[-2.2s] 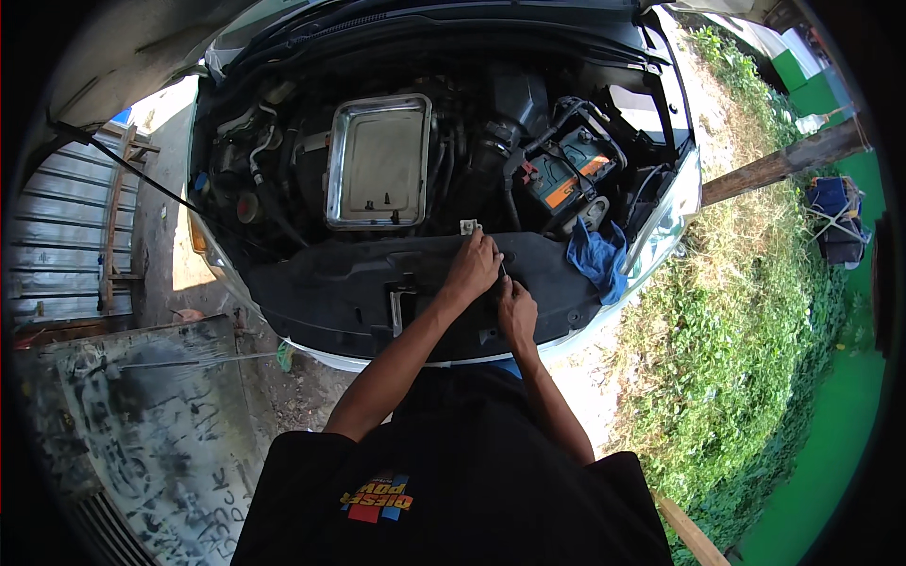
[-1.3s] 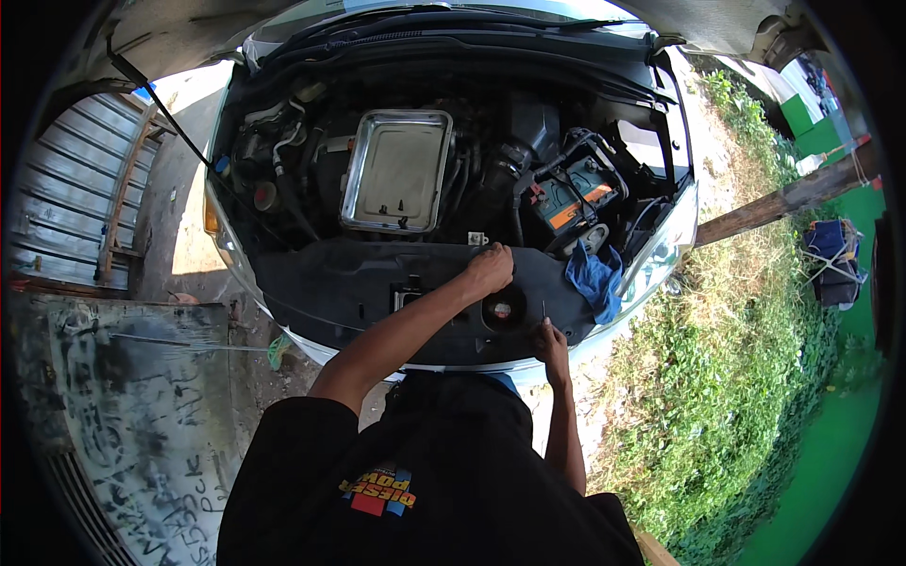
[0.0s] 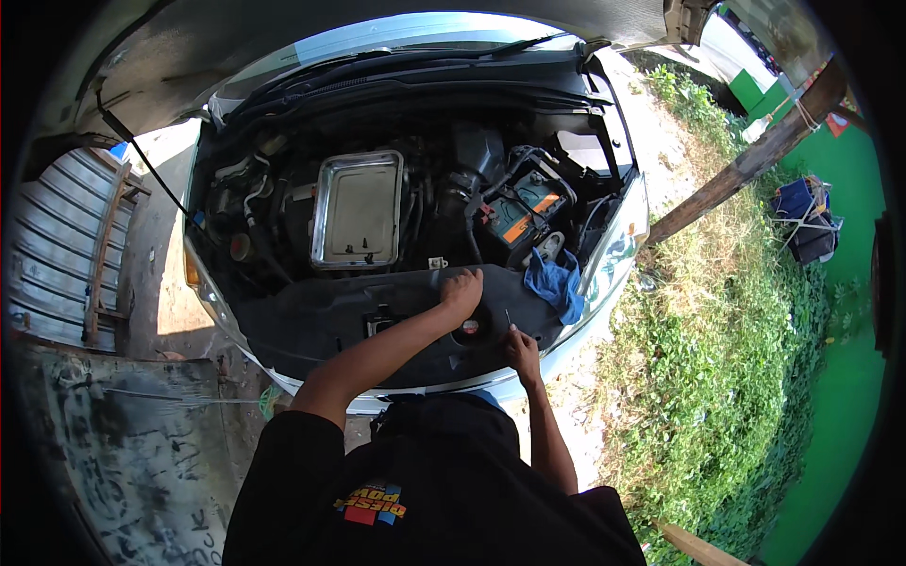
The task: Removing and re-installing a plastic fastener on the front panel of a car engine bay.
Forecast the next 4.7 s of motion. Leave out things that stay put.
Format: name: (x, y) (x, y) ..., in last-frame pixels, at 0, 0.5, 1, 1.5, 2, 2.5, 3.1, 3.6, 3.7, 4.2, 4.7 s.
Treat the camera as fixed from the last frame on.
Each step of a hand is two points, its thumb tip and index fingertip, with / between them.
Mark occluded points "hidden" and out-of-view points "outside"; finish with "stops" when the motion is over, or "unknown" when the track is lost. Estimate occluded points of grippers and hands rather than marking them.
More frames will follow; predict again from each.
small screwdriver: (510, 325) (514, 323) (517, 321) (522, 313) (524, 313) (527, 312) (530, 304) (537, 305) (532, 303) (546, 285) (550, 282)
left hand: (471, 285)/(470, 278) (474, 288)/(470, 278) (472, 284)/(474, 274) (480, 279)/(477, 270) (479, 279)/(478, 267) (482, 277)/(479, 269) (485, 276)/(477, 274) (493, 271)/(493, 260) (494, 268)/(493, 258) (501, 255)/(498, 245) (505, 253)/(505, 242)
right hand: (513, 326)/(504, 343) (517, 323)/(513, 344) (520, 321)/(512, 341) (525, 314)/(519, 332) (527, 312)/(518, 330) (530, 311)/(521, 329) (533, 304)/(525, 322) (538, 304)/(534, 324) (538, 301)/(534, 321) (548, 282)/(541, 301) (552, 281)/(543, 299)

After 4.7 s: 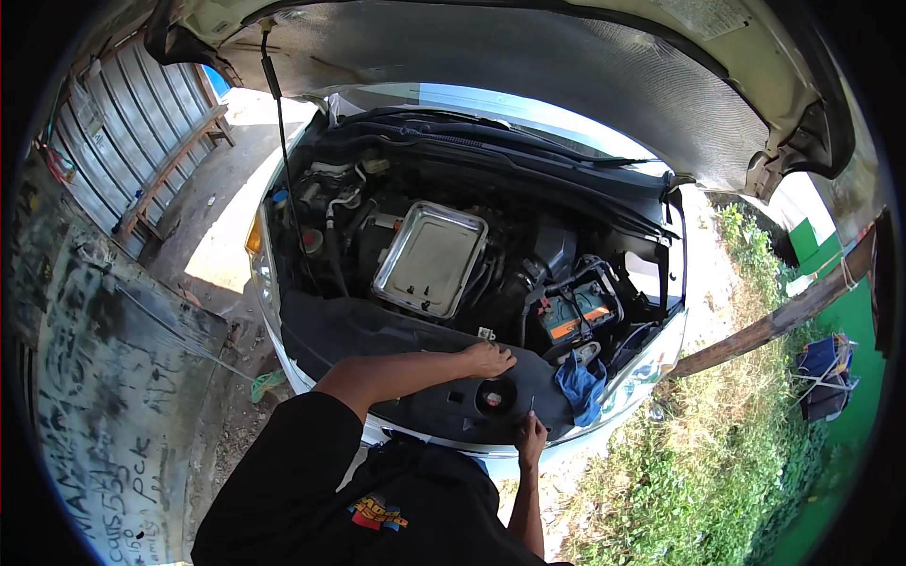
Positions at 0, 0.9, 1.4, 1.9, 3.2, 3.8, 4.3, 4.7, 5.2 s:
small screwdriver: (532, 412) (541, 409) (542, 373) (548, 355) (566, 353) (565, 354) (568, 353) stops
left hand: (500, 369)/(505, 358) (508, 371)/(512, 355) (532, 352)/(534, 339) (556, 336)/(553, 334) (569, 326)/(572, 329) (571, 330)/(573, 328) (572, 338)/(574, 325) (575, 341)/(579, 329) (571, 341)/(581, 329)
right hand: (534, 412)/(518, 425) (545, 409)/(529, 423) (544, 375)/(541, 382) (549, 354)/(543, 363) (565, 353)/(565, 363) (565, 351)/(562, 364) (566, 350)/(565, 362) stops

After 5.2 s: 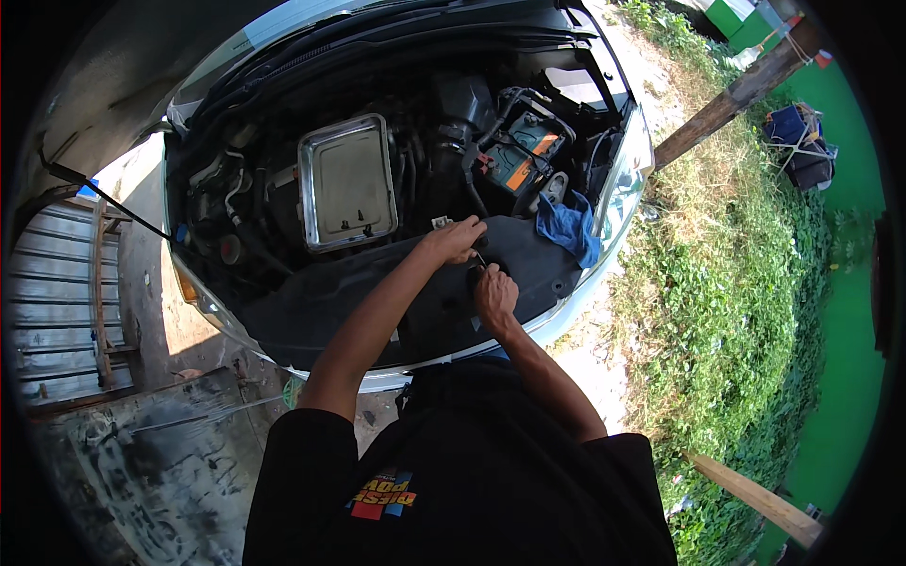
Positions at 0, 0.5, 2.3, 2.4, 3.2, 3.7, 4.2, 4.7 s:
small screwdriver: (484, 265) (490, 261) (515, 236) (515, 235) (503, 241) stops
left hand: (473, 256)/(480, 234) (476, 251)/(481, 230) (490, 230)/(496, 214) (491, 229)/(498, 213) (496, 225)/(500, 214) (498, 221)/(501, 213) (504, 220)/(504, 209) (505, 224)/(505, 211)
right hand: (482, 267)/(488, 278) (488, 266)/(498, 274) (516, 236)/(525, 243) (515, 234)/(524, 241) (503, 243)/(505, 252) (502, 238)/(504, 248) stops

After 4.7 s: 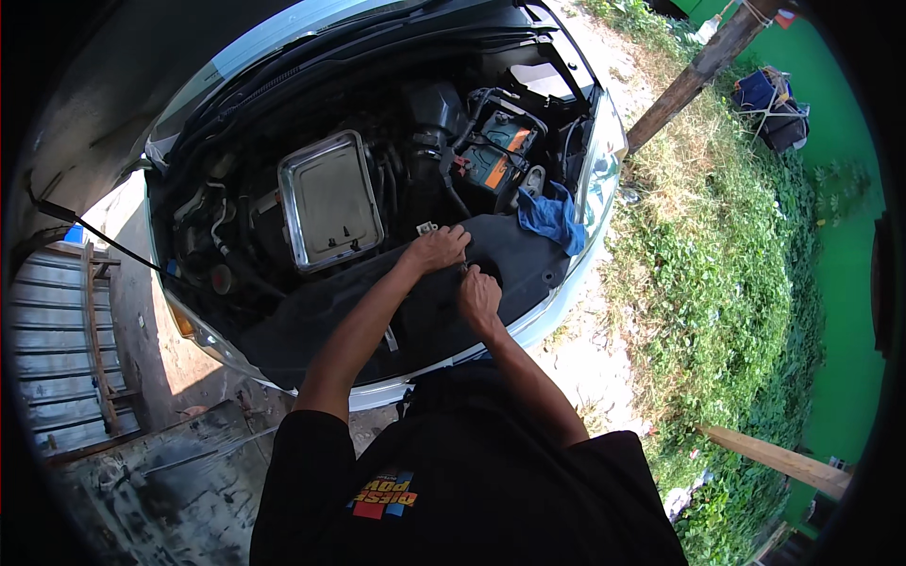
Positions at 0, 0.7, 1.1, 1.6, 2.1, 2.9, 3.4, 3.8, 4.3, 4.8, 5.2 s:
small screwdriver: (466, 266) (477, 248) (484, 248) (530, 296) (442, 267) (429, 246) (425, 247) (424, 252) (437, 260) (423, 276) (420, 275)
black plastic push fastener: (464, 249) (464, 249) (470, 239) (365, 209) (349, 205) stops
left hand: (464, 255)/(461, 241) (460, 252)/(462, 233) (467, 249)/(469, 231) (372, 208)/(365, 203) (386, 249)/(384, 239) (395, 259)/(384, 244) (395, 261)/(385, 245) (396, 260)/(386, 244) (399, 262)/(403, 247) (409, 256)/(418, 243) (411, 255)/(418, 245)
right hand: (464, 268)/(471, 277) (479, 245)/(489, 258) (488, 249)/(497, 259) (536, 291)/(535, 310) (441, 267)/(450, 270) (429, 245)/(446, 238) (426, 251)/(427, 230) (421, 252)/(437, 239) (434, 262)/(443, 252) (419, 279)/(430, 274) (416, 273)/(414, 280)

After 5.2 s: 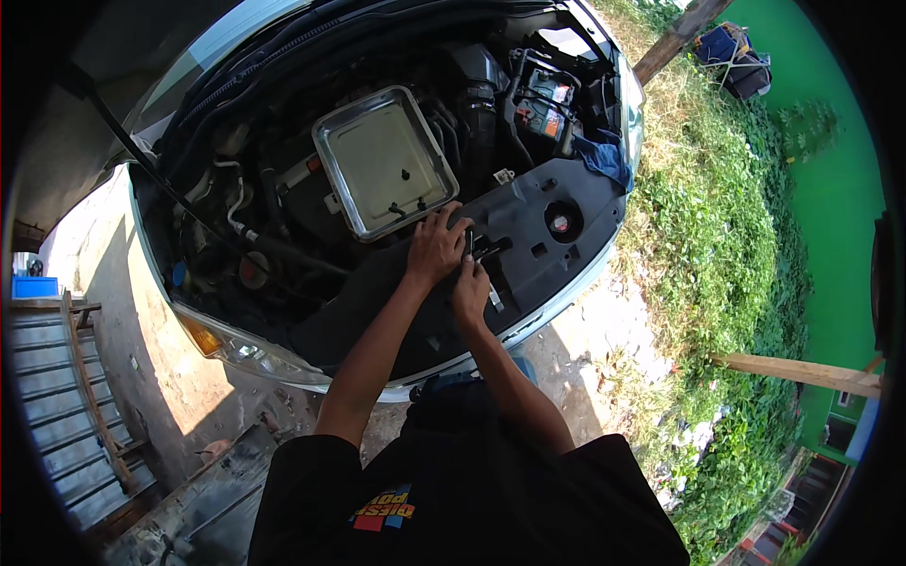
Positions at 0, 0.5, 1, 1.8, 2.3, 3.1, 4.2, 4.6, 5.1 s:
small screwdriver: (470, 256) (511, 245) (505, 232) (507, 230) (510, 223) (507, 225) (519, 202) (526, 188) (527, 191)
left hand: (462, 235)/(468, 223) (473, 227)/(476, 215) (473, 227)/(473, 218) (474, 224)/(473, 214) (481, 216)/(479, 207) (487, 211)/(484, 201) (493, 203)/(490, 196) (504, 197)/(498, 189) (500, 191)/(500, 184)
right hand: (469, 254)/(462, 263) (513, 244)/(515, 250) (506, 232)/(515, 233) (508, 231)/(516, 234) (511, 224)/(518, 229) (513, 217)/(515, 235) (531, 212)/(525, 200) (531, 192)/(530, 184) (532, 195)/(534, 191)

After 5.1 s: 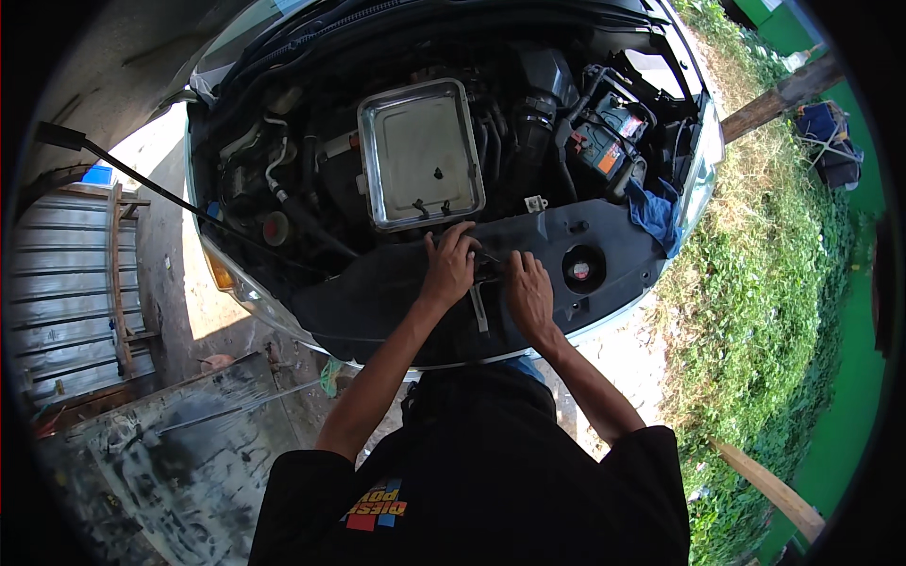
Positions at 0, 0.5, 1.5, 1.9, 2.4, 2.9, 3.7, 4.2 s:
small screwdriver: (504, 265) (503, 264) (541, 255) (549, 256) (548, 258) (547, 257) (551, 258) (547, 252)
left hand: (473, 255)/(475, 248) (480, 248)/(482, 242) (495, 240)/(491, 224) (500, 232)/(494, 224) (498, 231)/(493, 223) (498, 243)/(493, 226) (495, 236)/(491, 226) (509, 227)/(504, 216)
right hand: (509, 271)/(512, 267) (508, 265)/(517, 273) (542, 260)/(547, 254) (554, 261)/(559, 257) (552, 260)/(558, 256) stops

